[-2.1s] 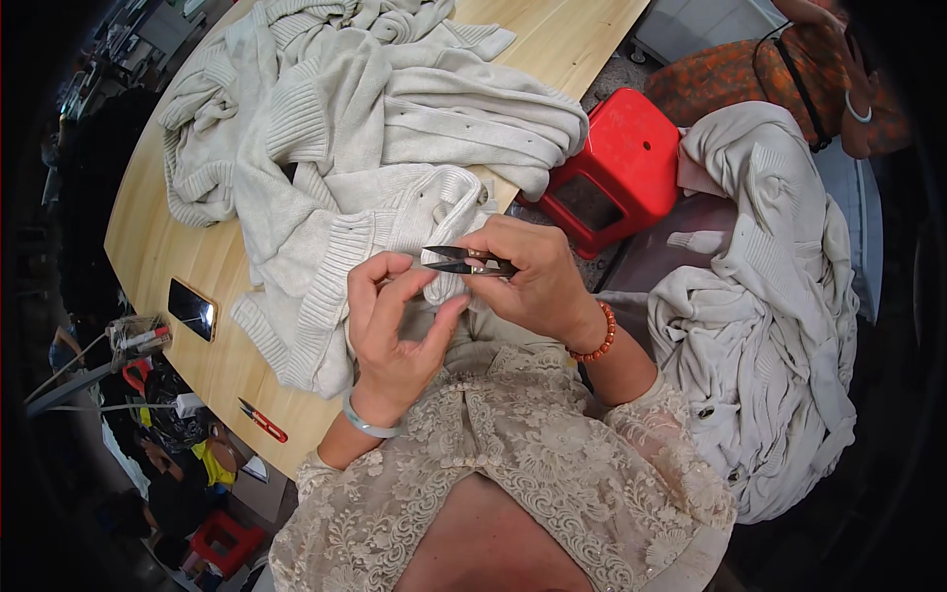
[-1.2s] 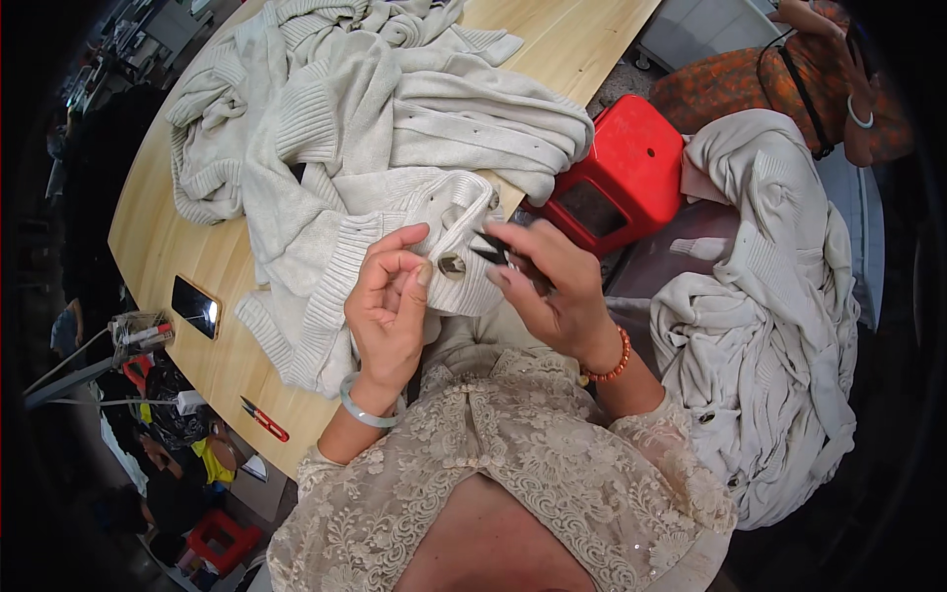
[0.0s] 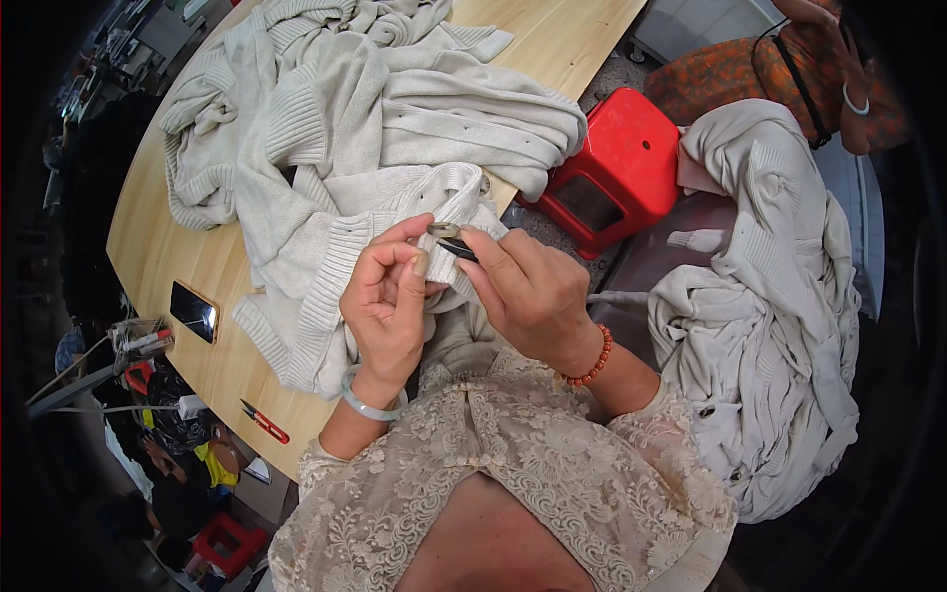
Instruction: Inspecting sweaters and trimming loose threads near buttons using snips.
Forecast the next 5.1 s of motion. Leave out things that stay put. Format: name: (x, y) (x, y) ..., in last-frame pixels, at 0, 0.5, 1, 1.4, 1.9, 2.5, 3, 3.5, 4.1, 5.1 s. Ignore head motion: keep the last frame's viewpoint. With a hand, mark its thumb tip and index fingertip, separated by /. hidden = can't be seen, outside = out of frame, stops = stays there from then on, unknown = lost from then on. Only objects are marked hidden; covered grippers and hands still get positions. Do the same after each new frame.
black thread snips: (460, 249) (464, 236) (494, 244) (489, 272) (469, 282) (439, 297) (774, 105) hidden hidden hidden
light grey knit cardigan: (370, 249) (376, 240) (371, 240) (378, 243) (409, 255) (328, 285) (415, 208) (624, 333) (803, 247) outside
left hand: (420, 257)/(420, 248) (420, 248)/(422, 242) (417, 250)/(414, 243) (417, 280)/(416, 277) (364, 315)/(325, 274) (333, 316)/(310, 290) (188, 208)/(188, 137) unknown
right hand: (470, 268)/(473, 230) (473, 253)/(474, 221) (475, 259)/(484, 219) (465, 293)/(458, 257) (594, 212)/(597, 213) (412, 306)/(386, 265) (684, 79)/(701, 47) unknown

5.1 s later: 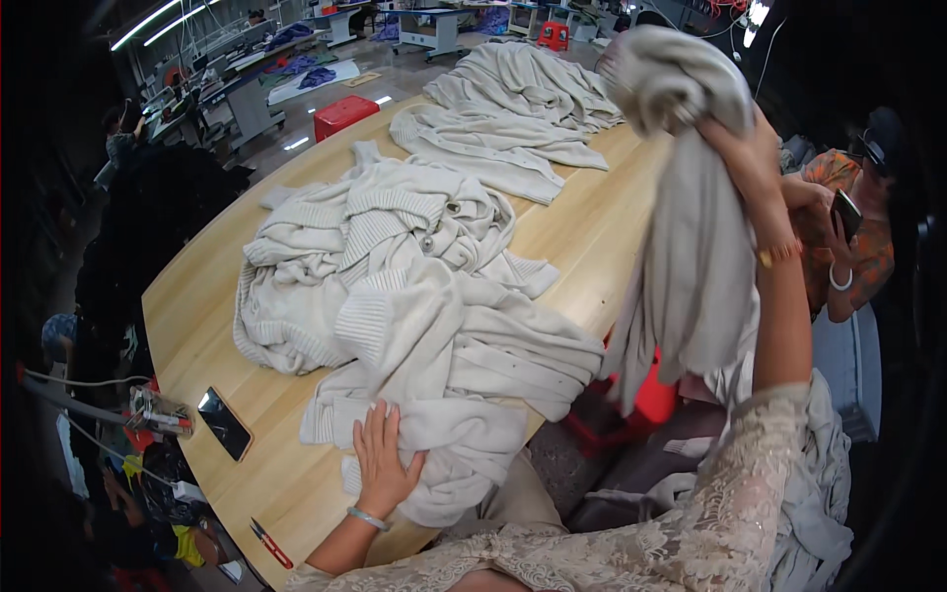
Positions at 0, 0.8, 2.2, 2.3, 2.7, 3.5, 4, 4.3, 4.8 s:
black thread snips: hidden hidden (498, 529) (537, 495) (541, 420) (487, 391) (492, 365) (508, 384) (673, 441)
light grey knit cardigan: (459, 363) (434, 390) (441, 470) (436, 479) (441, 430) (444, 447) (426, 414) (434, 416) (447, 492)
left hand: (421, 455)/(393, 409) (389, 439)/(391, 411) (361, 435)/(339, 377) (312, 448)/(264, 372) (364, 426)/(321, 387) (398, 480)/(381, 442) (278, 367)/(283, 360) (410, 428)/(412, 396) (424, 484)/(426, 447)
right hand: (700, 115)/(712, 92) (487, 417)/(486, 387) (476, 532)/(506, 518) (509, 488)/(541, 479) (533, 417)/(529, 405) (479, 390)/(474, 376) (477, 368)/(488, 340) (494, 393)/(486, 371) (624, 461)/(611, 413)

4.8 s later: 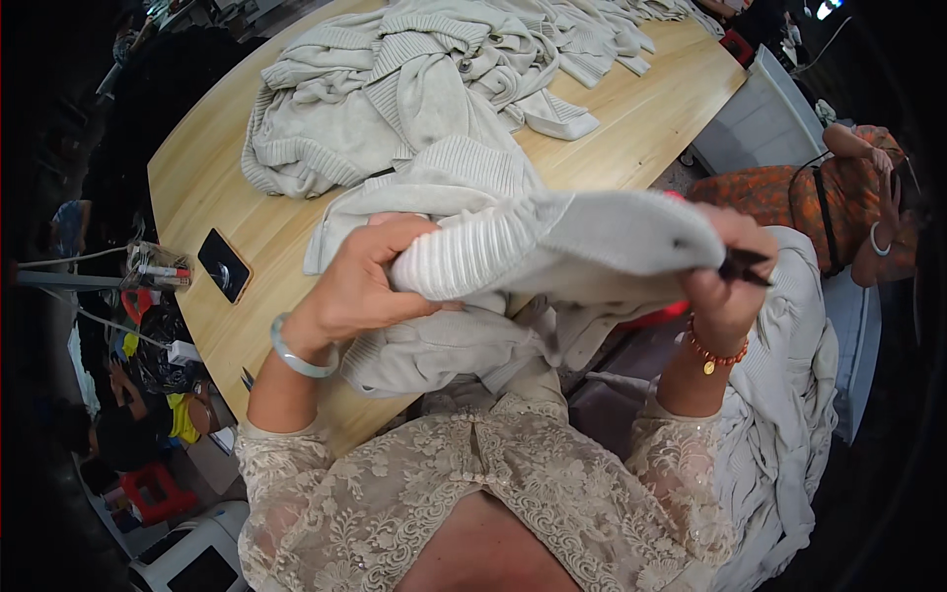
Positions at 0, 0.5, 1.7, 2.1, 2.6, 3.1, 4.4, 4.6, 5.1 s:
black thread snips: (743, 266) (598, 204) (565, 270) (552, 246) (503, 302) (500, 303) (503, 299) (512, 293) (501, 295)
light grey knit cardigan: (488, 259) (450, 288) (443, 278) (449, 266) (453, 262) (454, 259) (458, 254) stops
left hand: (440, 301)/(449, 254) (260, 270)/(263, 263) (455, 310)/(463, 260) (458, 322)/(468, 308) (456, 306)/(473, 298) (461, 306)/(477, 301) (463, 301)/(481, 300) stops
right hand: (690, 277)/(675, 223) (585, 214)/(588, 185) (538, 286)/(528, 268) (532, 265)/(525, 249) (514, 317)/(499, 275) (513, 313)/(499, 282) stops

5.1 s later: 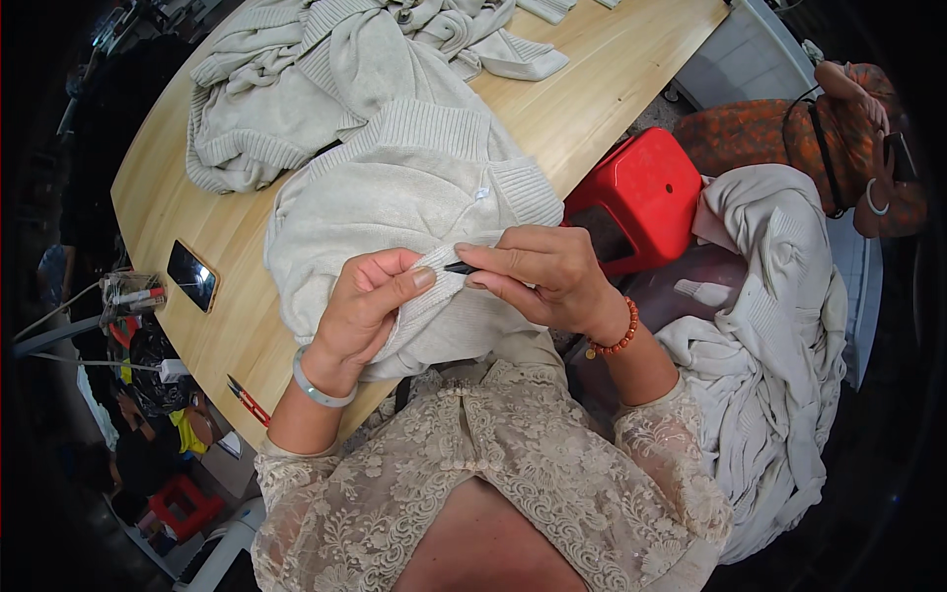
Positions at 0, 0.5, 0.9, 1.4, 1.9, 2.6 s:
black thread snips: (466, 268) (470, 264) (478, 263) (481, 264) (503, 243) (508, 231)
light grey knit cardigan: (408, 222) (410, 221) (413, 219) (415, 219) (415, 218) (423, 239)
left hand: (422, 276)/(442, 269) (427, 275)/(445, 267) (431, 273)/(449, 265) (432, 273)/(447, 266) (431, 272)/(449, 264) (361, 288)/(365, 286)
right hand: (484, 278)/(466, 249) (487, 277)/(470, 246) (491, 277)/(477, 245) (494, 275)/(483, 241) (502, 259)/(496, 221) (482, 238)/(484, 225)

